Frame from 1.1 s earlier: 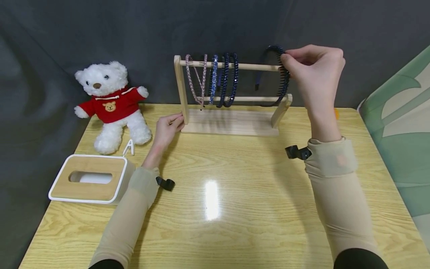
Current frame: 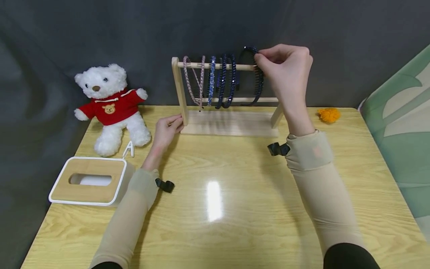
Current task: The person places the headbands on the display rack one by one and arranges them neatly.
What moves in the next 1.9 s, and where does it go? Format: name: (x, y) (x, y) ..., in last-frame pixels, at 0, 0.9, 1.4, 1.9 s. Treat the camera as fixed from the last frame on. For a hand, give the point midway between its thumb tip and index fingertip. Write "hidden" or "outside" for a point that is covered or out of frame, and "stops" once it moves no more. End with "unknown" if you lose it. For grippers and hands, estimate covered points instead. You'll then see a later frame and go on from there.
black toothed headband: (259, 78) (250, 81) (246, 82) hidden
right hand: (263, 53) (253, 57) (249, 61) unknown

